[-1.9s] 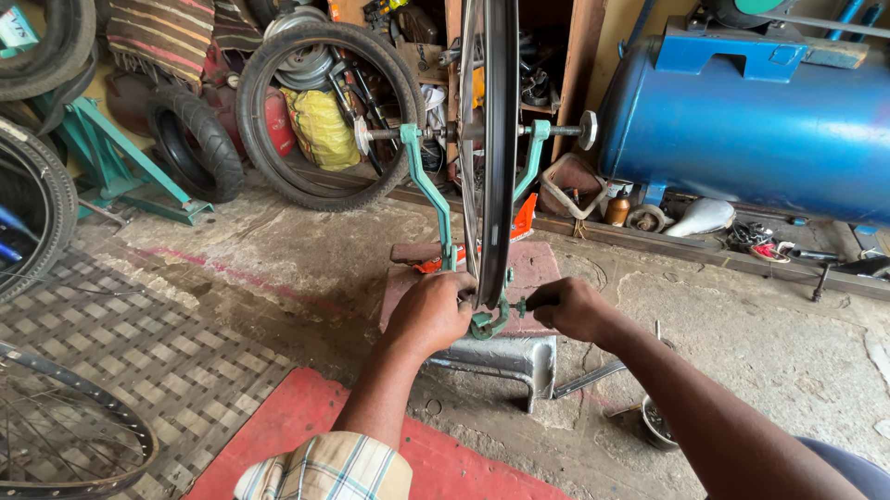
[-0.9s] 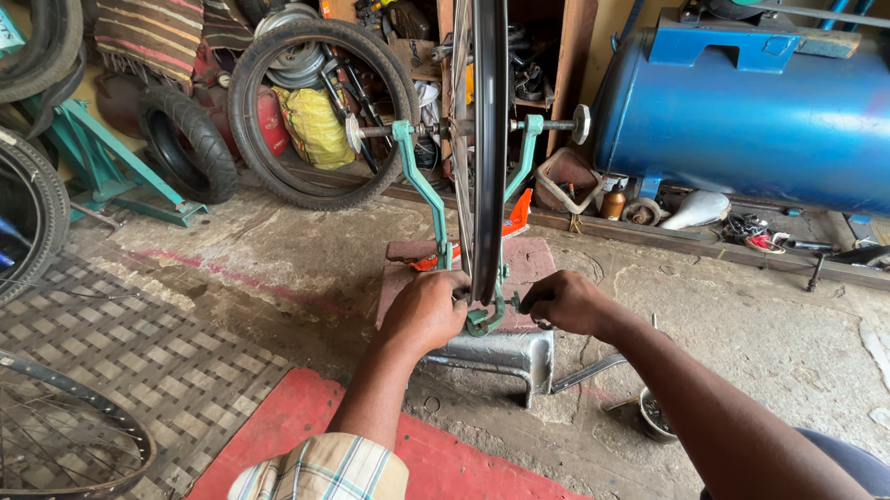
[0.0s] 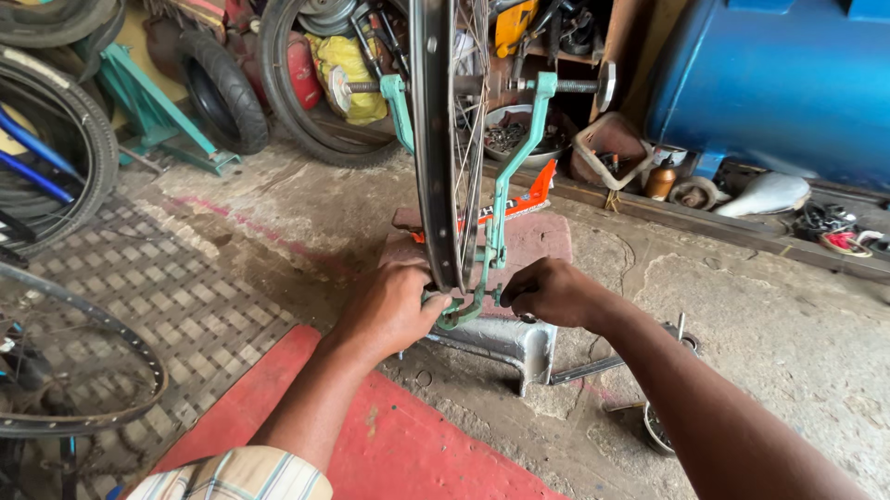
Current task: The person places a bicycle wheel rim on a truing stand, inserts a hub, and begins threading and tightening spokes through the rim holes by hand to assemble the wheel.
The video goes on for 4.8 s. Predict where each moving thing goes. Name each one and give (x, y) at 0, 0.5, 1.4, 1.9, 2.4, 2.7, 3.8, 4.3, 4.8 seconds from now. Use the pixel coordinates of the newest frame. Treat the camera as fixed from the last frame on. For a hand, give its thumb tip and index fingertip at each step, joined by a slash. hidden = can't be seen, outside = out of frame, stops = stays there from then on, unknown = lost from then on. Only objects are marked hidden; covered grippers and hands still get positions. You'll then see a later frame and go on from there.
black spoked bicycle wheel without tire: (451, 97) (461, 103) (429, 98) (419, 107) (416, 107) (413, 108) (418, 106) (423, 106) (427, 104)
small round metal spoke wrench: (527, 317) (531, 318) (484, 325) (449, 267) (425, 272) (417, 279) (412, 276) (438, 246) (438, 273)
left hand: (445, 297)/(437, 291) (443, 243)/(419, 258) (395, 277)/(387, 274) (400, 306)/(397, 297) (402, 301)/(399, 293) (403, 306)/(397, 298) (395, 301)/(390, 298) (398, 297)/(397, 292) (409, 299)/(406, 297)
right hand: (517, 304)/(506, 302) (516, 307)/(509, 307) (473, 313)/(466, 310) (459, 263)/(450, 251) (436, 269)/(426, 261) (426, 265)/(419, 262) (425, 276)/(421, 267) (446, 245)/(446, 240) (445, 263)/(441, 261)

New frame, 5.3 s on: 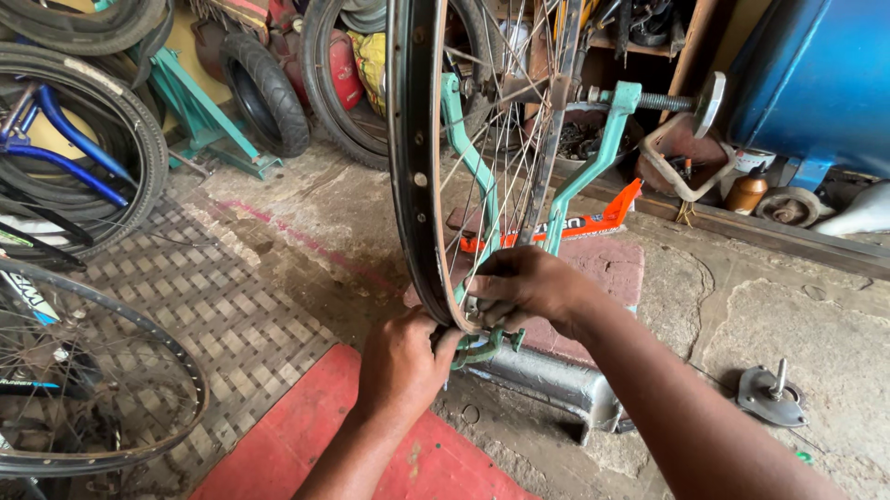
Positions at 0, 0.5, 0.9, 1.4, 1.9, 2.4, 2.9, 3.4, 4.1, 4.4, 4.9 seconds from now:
small round metal spoke wrench: (471, 306) (474, 304) (474, 311) (475, 311) (476, 312) (481, 316) (497, 275) (488, 302) (487, 316) (487, 313) (505, 290)
right hand: (475, 287)/(474, 287) (476, 294)/(468, 295) (471, 300)/(461, 285) (464, 293)/(491, 288) (478, 302)/(463, 293) (480, 300)/(483, 296) (502, 274)/(501, 269) (497, 294)/(492, 283) (484, 310)/(482, 298) (488, 309)/(480, 291) (511, 286)/(505, 274)

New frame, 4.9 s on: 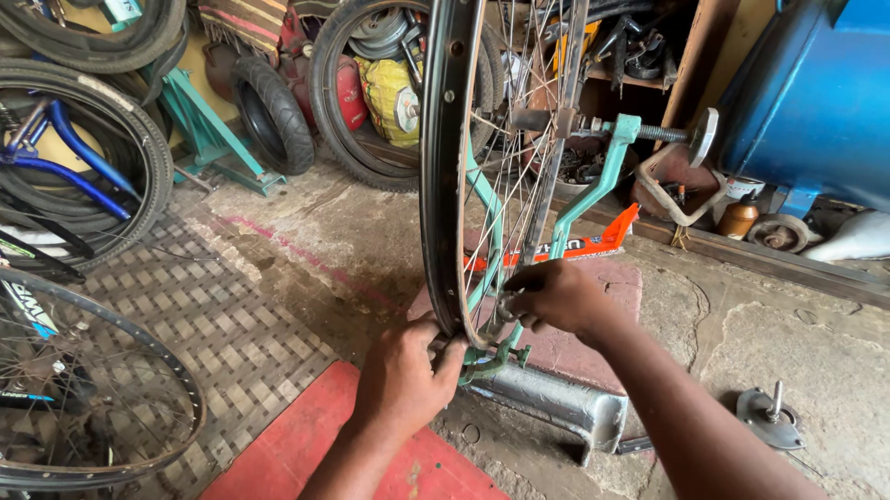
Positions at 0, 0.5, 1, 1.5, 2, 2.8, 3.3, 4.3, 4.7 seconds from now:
black spoked bicycle wheel without tire: (502, 128) (505, 127) (506, 130) (509, 130) (506, 130) (536, 126) (596, 123) (558, 123) (558, 123)
small round metal spoke wrench: (506, 306) (497, 325) (494, 330) (497, 333) (492, 329) (631, 250) hidden hidden (665, 341)
left hand: (460, 339)/(459, 337) (459, 341)/(453, 346) (460, 337)/(446, 350) (457, 336)/(450, 345) (454, 337)/(448, 347) (505, 317)/(489, 333) (620, 338)/(611, 345) (506, 335)/(508, 326) (500, 335)/(499, 322)
right hand: (512, 302)/(506, 290) (499, 305)/(498, 301) (491, 314)/(491, 310) (478, 311)/(477, 305) (485, 315)/(482, 310) (634, 250)/(646, 244) (673, 246)/(676, 236) (622, 339)/(633, 349) (658, 332)/(653, 321)

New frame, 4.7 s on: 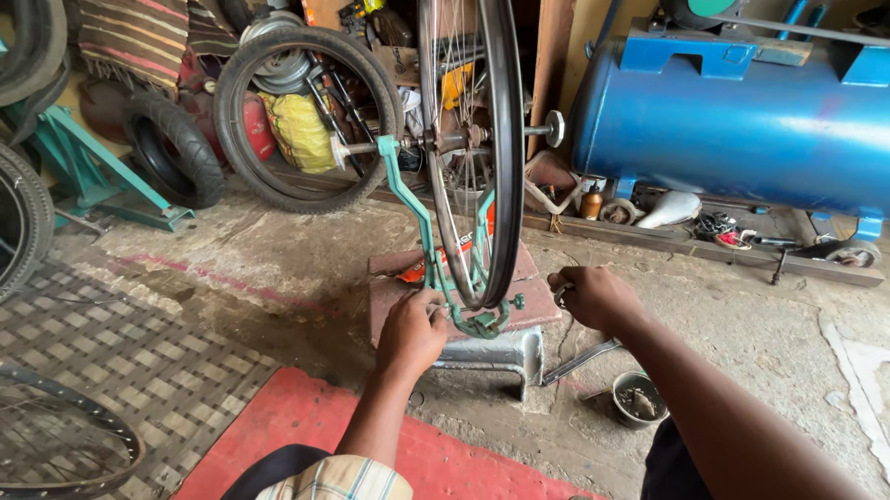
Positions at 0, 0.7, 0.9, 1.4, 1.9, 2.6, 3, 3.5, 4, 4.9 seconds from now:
black spoked bicycle wheel without tire: (471, 139) (471, 139) (471, 139) (480, 147) (480, 146) (480, 149) (482, 145) (457, 140) (439, 144) (439, 152)
small round metal spoke wrench: (562, 294) (546, 295) (553, 304) (560, 306) (556, 299) (560, 290) (537, 277) (479, 290) (470, 297) (470, 299)
left hand: (442, 310)/(439, 301) (455, 313)/(453, 281) (448, 321)/(444, 293) (495, 241)/(484, 251) (503, 241)/(489, 246) (502, 232)/(483, 232) (499, 277)/(483, 280) (494, 318)/(491, 304) (488, 325)/(486, 309) (487, 319)/(484, 308)
right hand: (556, 288)/(552, 282) (540, 279)/(532, 281) (539, 285)/(541, 285) (542, 299)/(555, 308) (547, 294)/(557, 298) (559, 290)/(557, 287) (538, 269)/(534, 259) (487, 285)/(480, 276) (477, 296)/(474, 288) (481, 295)/(467, 292)

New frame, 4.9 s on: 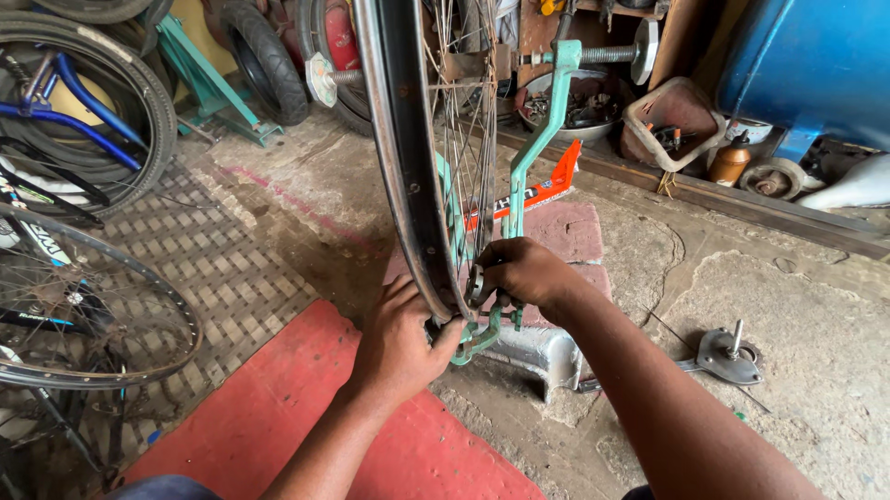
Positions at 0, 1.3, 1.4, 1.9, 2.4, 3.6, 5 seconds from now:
black spoked bicycle wheel without tire: (434, 92) (523, 85) (525, 83) (532, 81) (519, 89) (551, 86) (550, 85)
small round metal spoke wrench: (476, 283) (486, 295) (491, 296) (478, 290) (509, 256) (478, 290) (495, 300)
left hand: (462, 317)/(460, 304) (471, 323)/(447, 308) (469, 324)/(448, 308) (467, 330)/(456, 316) (456, 332)/(450, 321) (468, 341)/(453, 324) (468, 347)/(457, 326)
right hand: (487, 282)/(475, 273) (467, 277)/(507, 282) (475, 279)/(521, 282) (473, 295)/(478, 284) (507, 249)/(520, 244) (464, 280)/(484, 276) (470, 296)/(518, 305)

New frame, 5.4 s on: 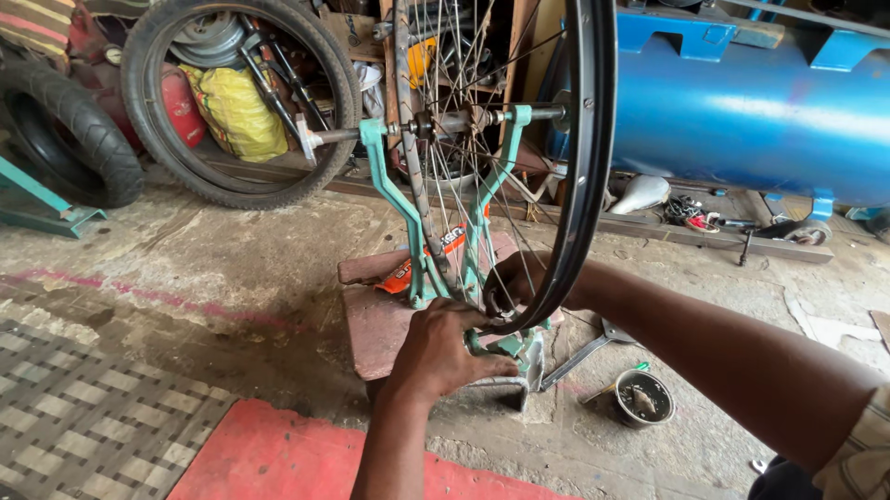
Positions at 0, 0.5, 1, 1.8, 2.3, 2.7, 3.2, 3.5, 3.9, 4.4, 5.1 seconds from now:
black spoked bicycle wheel without tire: (498, 125) (484, 126) (447, 114) (449, 117) (458, 107) (459, 110) (451, 107) stops
left hand: (511, 375)/(483, 324) (509, 361)/(482, 318) (481, 352)/(455, 314) (489, 353)/(466, 313) (518, 198)/(496, 204) (508, 205)/(489, 213) (423, 304)/(421, 285) (416, 310)/(408, 295) (412, 310)/(410, 297) (425, 310)/(425, 295) (478, 358)/(447, 329)
right hand: (501, 300)/(491, 298) (476, 307)/(514, 283) (449, 303)/(474, 270) (479, 289)/(465, 276) (477, 274)/(470, 268) (488, 245)/(488, 253) (511, 251)/(498, 247) (519, 250)/(505, 246) stops

